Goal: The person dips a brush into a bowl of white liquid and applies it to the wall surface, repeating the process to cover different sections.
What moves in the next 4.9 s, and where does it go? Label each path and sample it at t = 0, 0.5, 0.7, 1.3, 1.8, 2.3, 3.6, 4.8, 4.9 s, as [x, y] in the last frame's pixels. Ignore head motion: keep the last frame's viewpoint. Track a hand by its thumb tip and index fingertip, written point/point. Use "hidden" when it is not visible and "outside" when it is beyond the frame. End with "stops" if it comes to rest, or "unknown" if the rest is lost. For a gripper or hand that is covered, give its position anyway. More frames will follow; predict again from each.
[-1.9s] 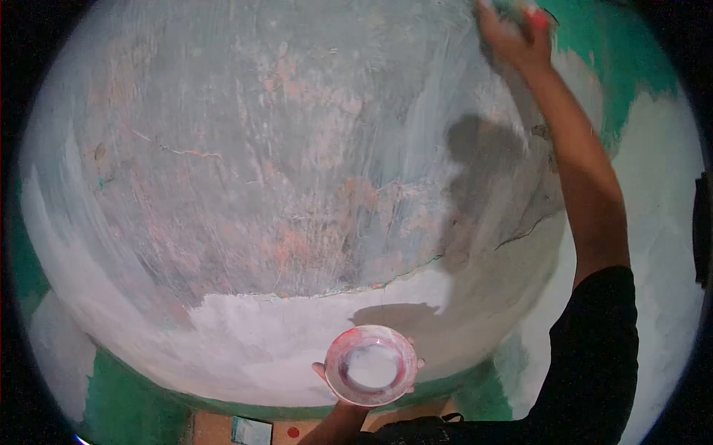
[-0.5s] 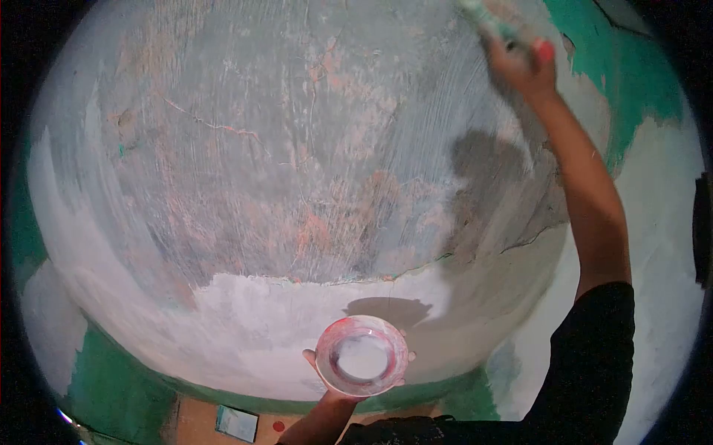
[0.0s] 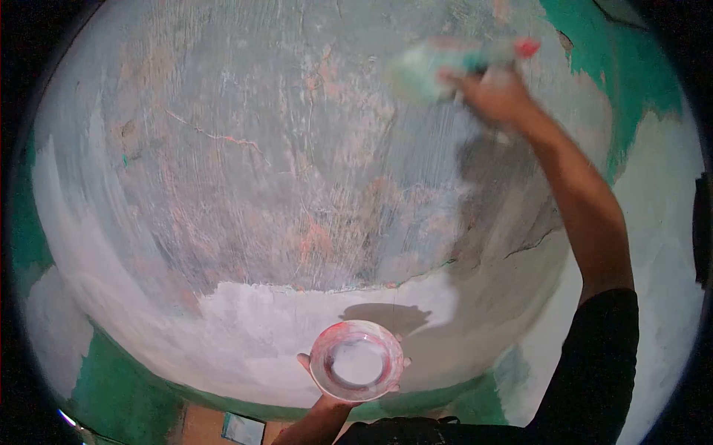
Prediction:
pink paint bowl: [356, 360] [348, 354] [350, 351] [346, 351] [354, 358] [371, 358] [319, 384] [325, 383] [329, 381]
green paintbrush with red tip: [459, 65] [401, 218] [458, 72] [447, 142] [427, 288] [470, 222] [375, 321] [361, 330] [368, 328]
left hand: [295, 355]/[380, 333] [286, 350]/[373, 328] [286, 343]/[375, 323] [283, 343]/[373, 323] [293, 353]/[370, 327] [313, 355]/[390, 331] [268, 396]/[327, 351] [268, 394]/[328, 348] [272, 391]/[334, 346]
right hand: [438, 78]/[441, 62] [405, 209]/[370, 203] [442, 80]/[440, 72] [434, 162]/[422, 141] [432, 294]/[415, 281] [460, 229]/[454, 216] [364, 324]/[361, 292] [359, 324]/[348, 311] [370, 319]/[357, 309]

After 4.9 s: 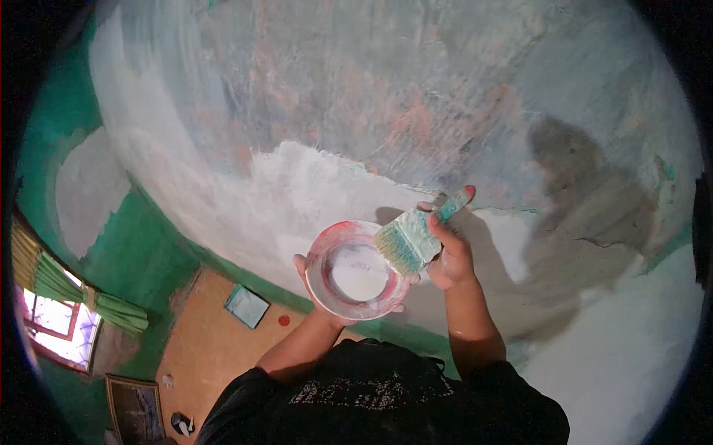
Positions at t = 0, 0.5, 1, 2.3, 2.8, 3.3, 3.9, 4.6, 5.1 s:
pink paint bowl: [358, 270] [390, 270] [369, 272] [350, 272] [354, 275] [352, 279] [349, 275] stops
green paintbrush with red tip: [423, 229] [490, 243] [523, 175] [471, 233] [486, 212] [577, 67] [567, 47] [566, 67] [482, 185]
left hand: [291, 256]/[379, 236] [327, 248]/[417, 241] [307, 254]/[395, 243] [290, 256]/[373, 240] [295, 262]/[380, 246] [291, 271]/[376, 248] [290, 269]/[367, 244] [294, 266]/[372, 244] unknown
right hand: [431, 217]/[419, 206] [478, 247]/[480, 232] [508, 164]/[511, 147] [469, 244]/[451, 223] [478, 219]/[468, 197] [550, 70]/[551, 43] [535, 68]/[525, 39] [532, 72]/[531, 54] [471, 179]/[467, 164]

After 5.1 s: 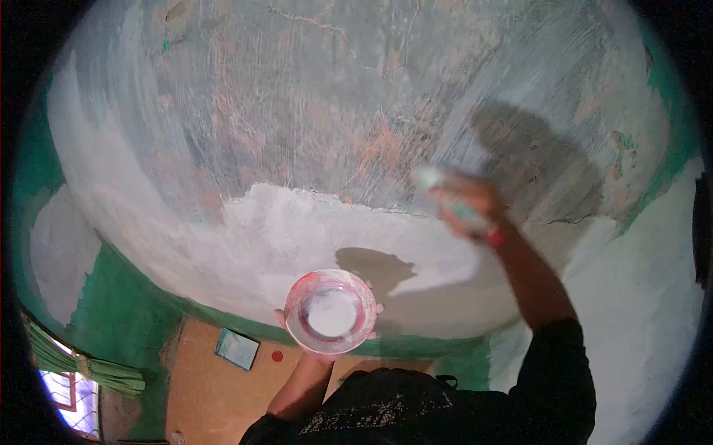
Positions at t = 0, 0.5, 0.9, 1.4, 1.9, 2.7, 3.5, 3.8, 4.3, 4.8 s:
pink paint bowl: [341, 310] [340, 308] [339, 307] [352, 301] [337, 298] [330, 299] [329, 305] [319, 308] [328, 308] [328, 309]
green paintbrush with red tip: [457, 202] [438, 216] [474, 210] [389, 262] [360, 265] [433, 228] [504, 101] [411, 241] [501, 89] [428, 221]
right hand: [445, 198]/[439, 185] [430, 207]/[431, 198] [450, 220]/[439, 191] [377, 298]/[356, 273] [351, 300]/[330, 276] [437, 219]/[429, 192] [476, 84]/[467, 60] [411, 235]/[391, 217] [476, 92]/[456, 62] [426, 220]/[402, 198]

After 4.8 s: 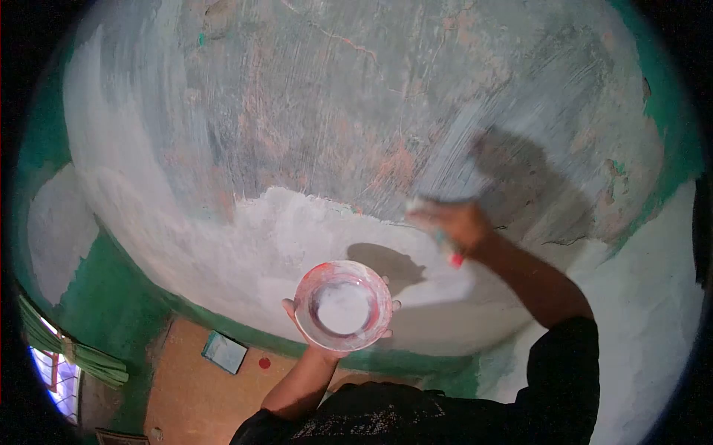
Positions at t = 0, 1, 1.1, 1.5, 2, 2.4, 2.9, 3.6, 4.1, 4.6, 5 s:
pink paint bowl: [343, 306] [349, 304] [349, 304] [349, 303] [366, 304] [367, 301] [375, 307] [418, 309] [449, 297] [484, 288] [485, 285]
green paintbrush with red tip: [436, 230] [557, 48] [536, 94] [465, 230] [484, 130] [571, 25] [446, 248] [511, 267] [525, 271] [539, 254] [519, 251]
left hand: [280, 301]/[362, 272] [287, 298]/[363, 271] [288, 298]/[365, 272] [288, 297]/[367, 270] [304, 295]/[383, 273] [307, 292]/[386, 271] [311, 297]/[394, 276] [364, 293]/[439, 283] [401, 277]/[469, 276] [440, 265]/[497, 266] [446, 264]/[491, 262]
right hand: [433, 230]/[415, 209] [536, 49]/[529, 25] [519, 92]/[506, 67] [467, 234]/[443, 216] [494, 129]/[470, 114] [543, 28]/[535, 13] [448, 252]/[428, 235] [523, 263]/[514, 251] [536, 273]/[529, 260] [533, 264]/[536, 240] [511, 269]/[517, 250]

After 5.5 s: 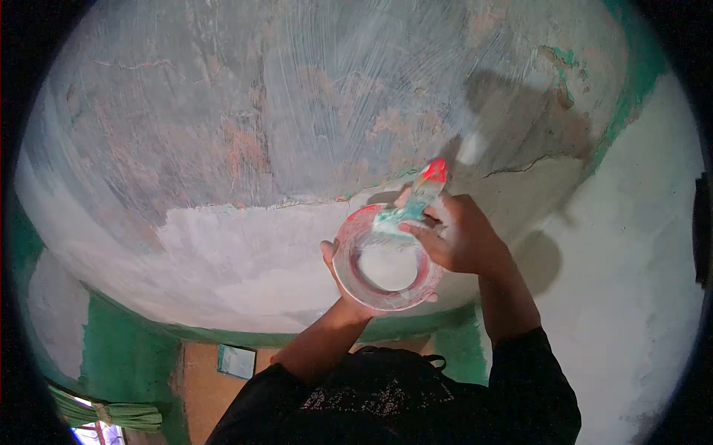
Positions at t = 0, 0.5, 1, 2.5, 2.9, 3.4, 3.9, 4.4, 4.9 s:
pink paint bowl: [388, 257] [364, 260] [342, 257] [329, 261] [335, 264] [324, 265] [322, 257] [338, 243] [334, 230]
green paintbrush with red tip: [410, 206] [350, 238] [363, 203] [357, 233] [325, 254] [333, 244] [397, 205] [476, 204] [491, 171]
left hand: [317, 242]/[397, 221] [291, 248]/[367, 219] [276, 245]/[355, 220] [269, 249]/[343, 229] [272, 251]/[348, 234] [261, 251]/[337, 229] [255, 250]/[340, 223] [259, 231]/[364, 202] [259, 220]/[363, 189]
right hand: [407, 234]/[406, 210] [361, 249]/[357, 225] [354, 231]/[363, 209] [357, 251]/[368, 238] [331, 272]/[334, 253] [333, 261]/[335, 244] [412, 203]/[408, 185] [476, 210]/[489, 195] [463, 170]/[467, 167]

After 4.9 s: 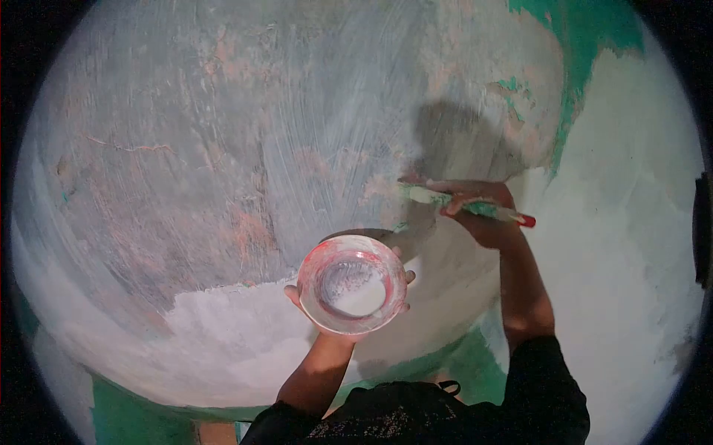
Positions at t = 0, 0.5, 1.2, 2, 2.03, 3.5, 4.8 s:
pink paint bowl: [352, 285] [356, 284] [359, 289] [362, 293] [362, 294] [359, 304] [368, 302]
green paintbrush with red tip: [466, 205] [445, 83] [467, 35] [402, 127] [399, 157] [399, 213] outside
left hand: [283, 289]/[368, 246] [291, 284]/[383, 256] [297, 289]/[394, 269] [300, 296]/[397, 273] [299, 297]/[395, 273] [297, 317]/[374, 274] [305, 306]/[392, 275]
right hand: [444, 210]/[447, 208] [436, 92]/[432, 79] [452, 49]/[447, 38] [406, 137]/[389, 129] [403, 168]/[386, 162] [402, 213]/[391, 204] [399, 13]/[395, 1]

